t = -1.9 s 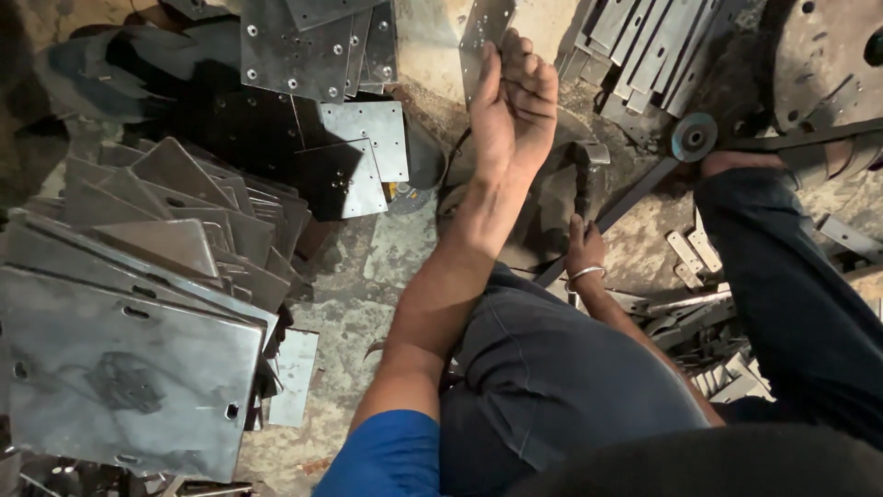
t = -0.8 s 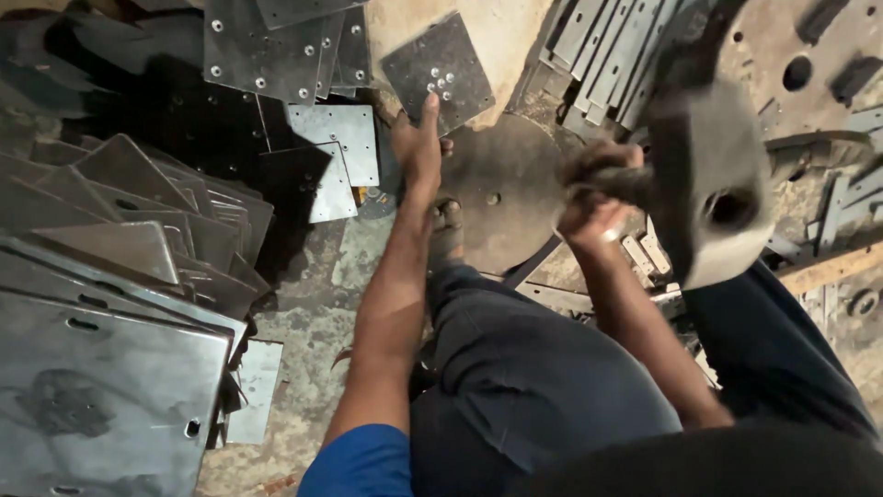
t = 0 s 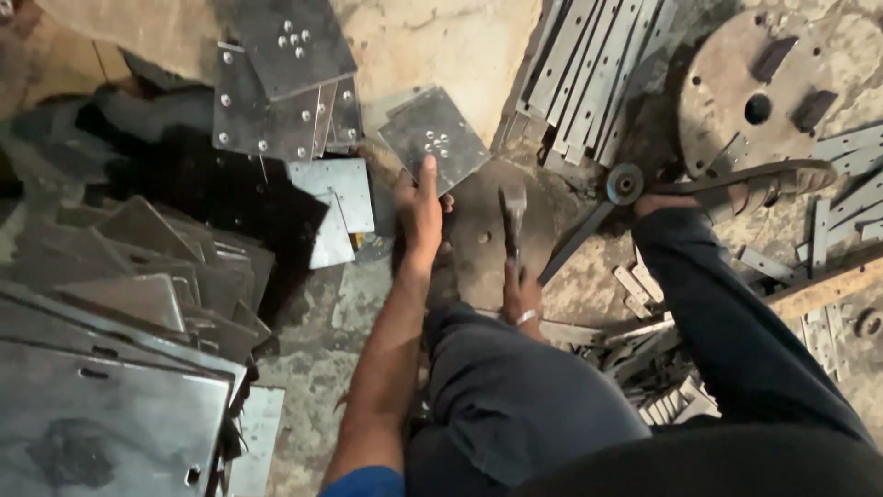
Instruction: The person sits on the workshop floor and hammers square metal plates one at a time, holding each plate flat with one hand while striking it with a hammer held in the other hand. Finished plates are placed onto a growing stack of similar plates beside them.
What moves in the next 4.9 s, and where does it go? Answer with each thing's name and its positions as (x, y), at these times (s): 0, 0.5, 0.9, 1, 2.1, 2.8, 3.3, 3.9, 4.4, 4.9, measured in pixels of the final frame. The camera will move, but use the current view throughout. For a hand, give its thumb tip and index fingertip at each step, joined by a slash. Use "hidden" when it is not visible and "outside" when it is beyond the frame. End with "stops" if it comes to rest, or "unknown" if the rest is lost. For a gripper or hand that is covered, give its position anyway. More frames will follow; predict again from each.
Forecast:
steel hammer: (513, 232) (538, 227) (536, 230) (537, 227) (536, 238) (533, 239) (535, 237) (540, 260) (540, 260) (538, 226)
square drilled metal plate: (292, 39) hidden hidden hidden (494, 53) (507, 104) (482, 115) (511, 94) (445, 135) (427, 145)
right hand: (514, 242)/(511, 258) (536, 257)/(541, 263) (533, 263)/(535, 269) (534, 261)/(537, 267) (533, 265)/(533, 275) (530, 267)/(533, 273) (532, 266)/(533, 273) (528, 183)/(541, 166) (491, 168)/(514, 150) (525, 278)/(538, 277)

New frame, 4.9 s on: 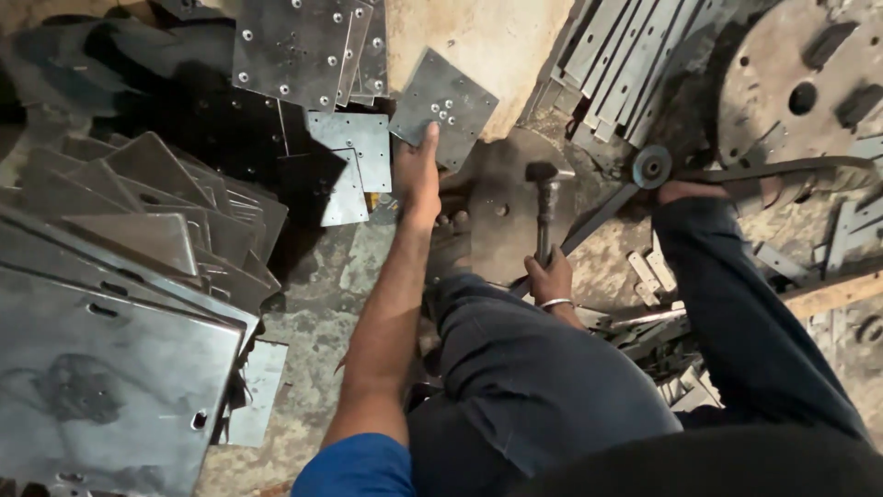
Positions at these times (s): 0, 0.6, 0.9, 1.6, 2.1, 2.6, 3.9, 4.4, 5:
steel hammer: (546, 204) (554, 74) (492, 124) (608, 196) (534, 111) (541, 87) (567, 173) stops
square drilled metal plate: (443, 109) (445, 110) (443, 103) (450, 98) (446, 96) (443, 92) (519, 132) (511, 184) (543, 180)
left hand: (431, 127)/(427, 118) (435, 122)/(430, 116) (435, 119)/(433, 115) (438, 120)/(436, 122) (431, 116)/(430, 112) (430, 114)/(424, 112) (470, 149)/(490, 123) (467, 170)/(465, 159) (519, 131)/(539, 141)
right hand: (527, 257)/(541, 257) (529, 161)/(539, 169) (518, 173)/(529, 176) (541, 185)/(535, 190) (558, 169)/(554, 166) (548, 156)/(546, 177) (603, 193)/(598, 174) (583, 192)/(576, 199) (540, 243)/(566, 214)

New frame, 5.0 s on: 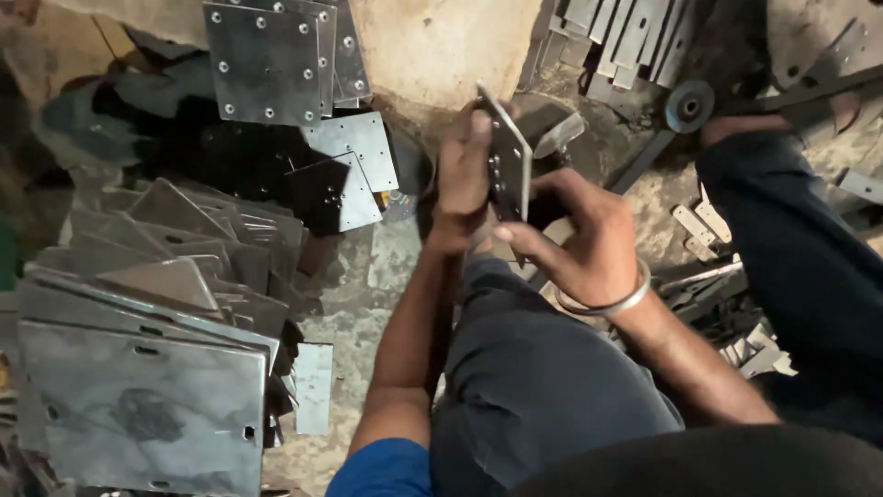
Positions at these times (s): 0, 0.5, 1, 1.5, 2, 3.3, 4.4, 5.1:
steel hammer: (555, 142) (555, 142) (555, 142) (555, 142) (555, 142) (562, 170) outside (519, 73)
square drilled metal plate: (506, 163) (525, 162) (535, 134) (501, 175) (508, 175) (425, 101) (430, 102) (429, 95)
left hand: (480, 115)/(510, 118) (502, 109)/(524, 106) (438, 185)/(451, 109) (482, 121)/(494, 107) (485, 125)/(510, 108) (410, 119)/(421, 118) (418, 115)/(413, 111) (416, 111)/(414, 111)
right hand: (498, 234)/(524, 199) (511, 243)/(541, 205) (546, 190)/(570, 198) (507, 234)/(535, 177) (520, 217)/(531, 182) (560, 217)/(583, 204) (559, 101)/(545, 125) (524, 138)/(538, 158)

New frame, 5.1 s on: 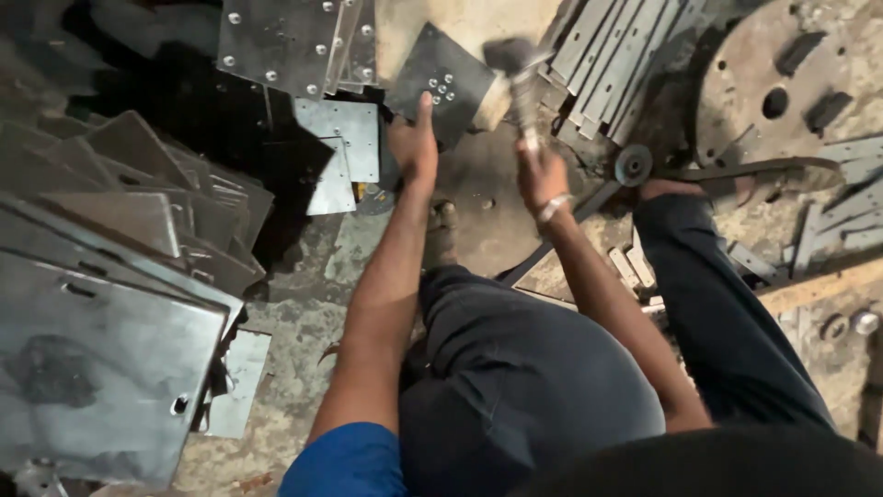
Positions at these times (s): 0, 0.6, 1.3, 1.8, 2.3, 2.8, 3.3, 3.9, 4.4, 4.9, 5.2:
steel hammer: (523, 90) (534, 86) (552, 197) (568, 193) (577, 197) (582, 194) (586, 191) (592, 190) (600, 187) (588, 196) (584, 186)
square drilled metal plate: (440, 86) (436, 79) (464, 43) (487, 39) (494, 43) (494, 45) (483, 106) (456, 123) outside hidden hidden
square metal plate with countersunk edge holes: (279, 36) (279, 36) (279, 36) (279, 36) (279, 36) (279, 36) (279, 36) (279, 36) (279, 36) outside (298, 37)
left hand: (426, 96)/(419, 98) (422, 93)/(426, 97) (449, 69)/(433, 85) (495, 93)/outside (509, 84)/outside (511, 101)/(488, 35) (483, 118)/(474, 69) (463, 132)/(405, 99) outside (385, 41)/outside (350, 50)/outside
right hand: (524, 145)/(529, 168) (525, 144)/(514, 134) (533, 225)/(528, 247) (539, 231)/(537, 243) (538, 231)/(538, 240) (538, 228)/(537, 238) (534, 225)/(535, 235) (535, 223)/(535, 231) (538, 221)/(535, 232) (541, 220)/(541, 234) (539, 213)/(545, 224)

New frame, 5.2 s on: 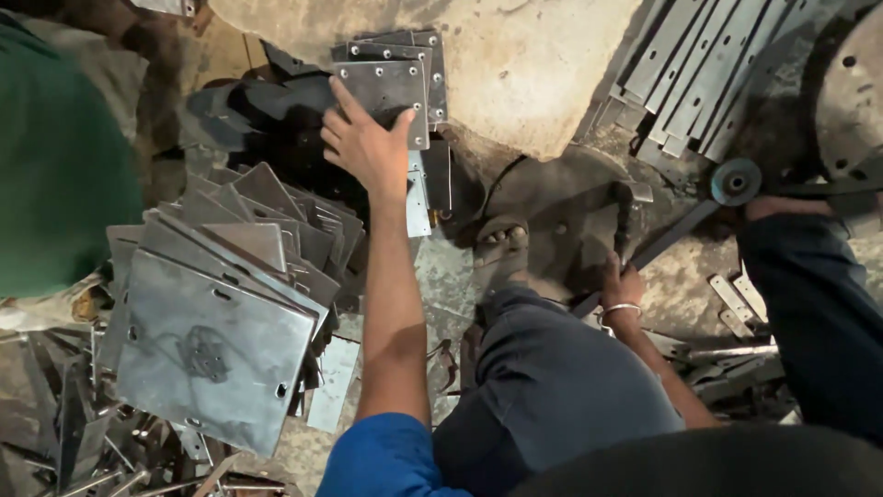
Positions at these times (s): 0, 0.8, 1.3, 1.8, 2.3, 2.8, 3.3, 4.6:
steel hammer: (625, 221) (618, 221) (611, 215) (602, 152) (602, 152) (602, 152) (602, 152) (545, 112)
square metal plate with countersunk edge holes: (382, 104) (540, 126) (549, 121) (561, 136) (583, 190) (584, 181) (588, 175) (507, 148)
left hand: (412, 111)/(329, 80) (513, 148)/(519, 150) (525, 150)/(543, 153) (526, 152)/(545, 147) (568, 146)/(591, 140) (567, 144)/(591, 137) (558, 141)/(579, 134) (487, 149)/(481, 144)
right hand: (609, 252)/(621, 263) (610, 261)/(614, 278) (607, 262)/(615, 274) (608, 242)/(640, 234) (558, 216)/(574, 191) (560, 205)/(578, 188) (591, 184)/(600, 178) (577, 173)/(582, 184)

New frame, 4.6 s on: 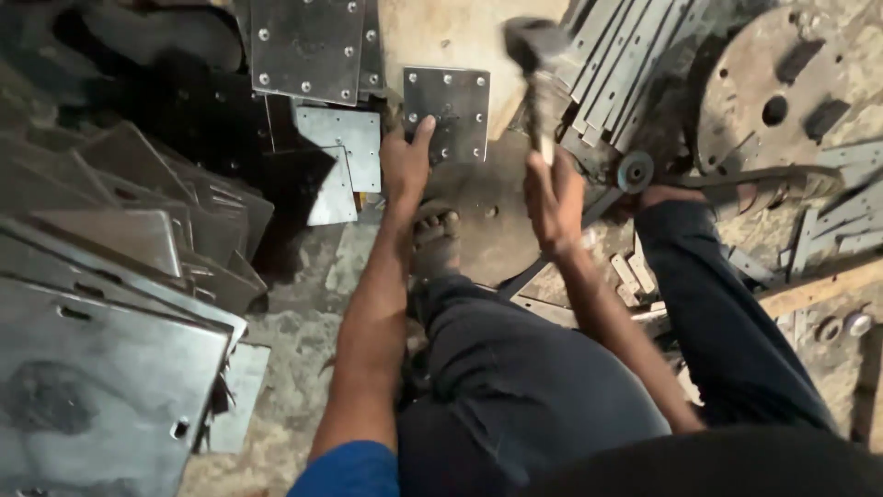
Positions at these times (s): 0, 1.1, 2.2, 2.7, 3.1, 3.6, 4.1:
steel hammer: (539, 86) (544, 86) (550, 130) (571, 119) (579, 123) (514, 118) (518, 99)
square metal plate with countersunk edge holes: (446, 115) (457, 117) (429, 119) (437, 120) (458, 133) stops
left hand: (430, 115)/(419, 109) (441, 121)/(430, 110) (443, 129)/(385, 95) (454, 130)/(399, 93) (458, 122)/(436, 109) (422, 112)/(411, 124) (425, 108)/(412, 122)
right hand: (535, 150)/(535, 160) (539, 143)/(534, 165) (547, 187)/(538, 198) (563, 184)/(551, 197) (570, 189)/(557, 201) (527, 170)/(539, 178) (527, 162)/(537, 162)

